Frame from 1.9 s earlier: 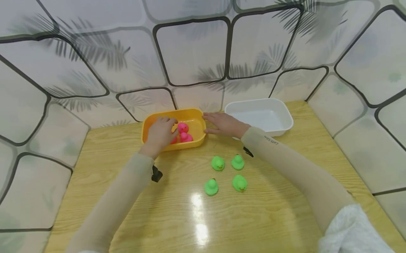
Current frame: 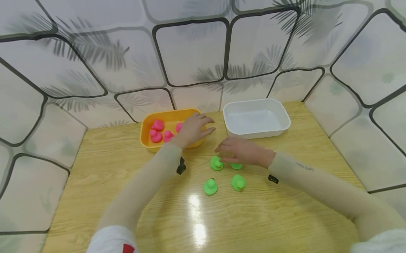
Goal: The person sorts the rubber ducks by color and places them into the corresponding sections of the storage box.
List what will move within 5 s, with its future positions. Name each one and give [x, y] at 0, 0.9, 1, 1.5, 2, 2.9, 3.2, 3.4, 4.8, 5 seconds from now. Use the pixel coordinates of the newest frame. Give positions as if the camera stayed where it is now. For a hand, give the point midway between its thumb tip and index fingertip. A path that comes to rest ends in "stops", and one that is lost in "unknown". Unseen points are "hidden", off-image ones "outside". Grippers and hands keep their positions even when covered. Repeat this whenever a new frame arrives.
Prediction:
green rubber duck: [216, 164] [218, 165] [218, 165] [223, 161] [235, 137] [236, 116] [237, 116] [235, 129] stops
left hand: [214, 126] [229, 123] [228, 123] [225, 122] stops
right hand: [218, 157] [218, 167] [218, 167] [223, 161] [236, 138] [236, 117] [236, 116] [238, 116] [248, 144] [245, 152]

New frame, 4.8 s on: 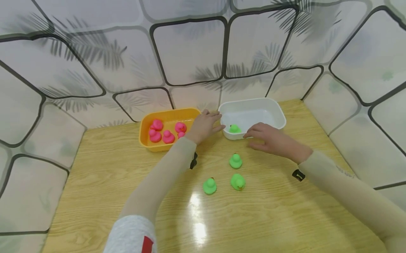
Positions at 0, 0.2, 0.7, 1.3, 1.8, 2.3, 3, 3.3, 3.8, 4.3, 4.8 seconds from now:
green rubber duck: [238, 182] [238, 182] [238, 182] [238, 183] [243, 183] [250, 175] [255, 154] [256, 142] [256, 126] [255, 119] [252, 126]
right hand: [247, 143] [244, 151] [241, 169] [238, 184] [243, 183] [250, 175] [256, 154] [258, 141] [257, 126] [256, 118] [258, 118]

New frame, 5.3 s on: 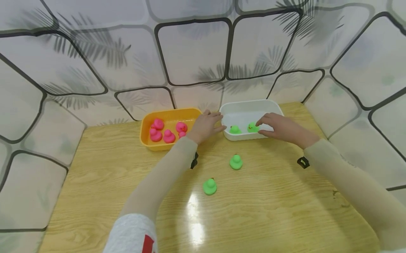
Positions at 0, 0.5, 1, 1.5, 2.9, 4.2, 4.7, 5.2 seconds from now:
green rubber duck: [210, 187] [210, 187] [210, 187] [210, 187] [215, 189] [240, 175] [242, 162] [245, 146]
right hand: [258, 130] [251, 144] [240, 160] [227, 177] [217, 188] [243, 173] [245, 161] [249, 145]

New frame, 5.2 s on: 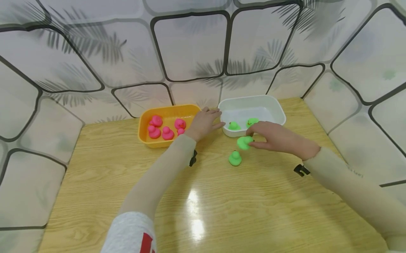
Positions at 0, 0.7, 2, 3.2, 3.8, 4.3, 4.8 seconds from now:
green rubber duck: [244, 143] [249, 129] [261, 116] [264, 123] stops
right hand: [248, 141] [254, 128] [264, 115] [266, 122] [253, 137] [245, 145] [239, 150]

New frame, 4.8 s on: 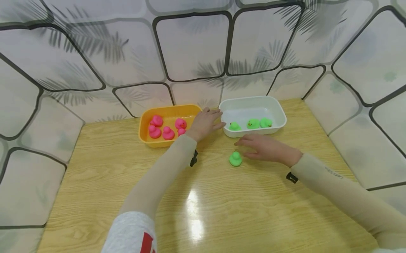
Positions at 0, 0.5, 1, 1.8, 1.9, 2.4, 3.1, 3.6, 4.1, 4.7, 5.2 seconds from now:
green rubber duck: [235, 159] [235, 159] [235, 159] [238, 163] [239, 163] [242, 162] [250, 155] [253, 146] [256, 137] [254, 127] [249, 118]
right hand: [239, 150] [237, 154] [237, 156] [240, 160] [240, 160] [244, 159] [253, 152] [257, 144] [260, 135] [257, 125] [251, 117]

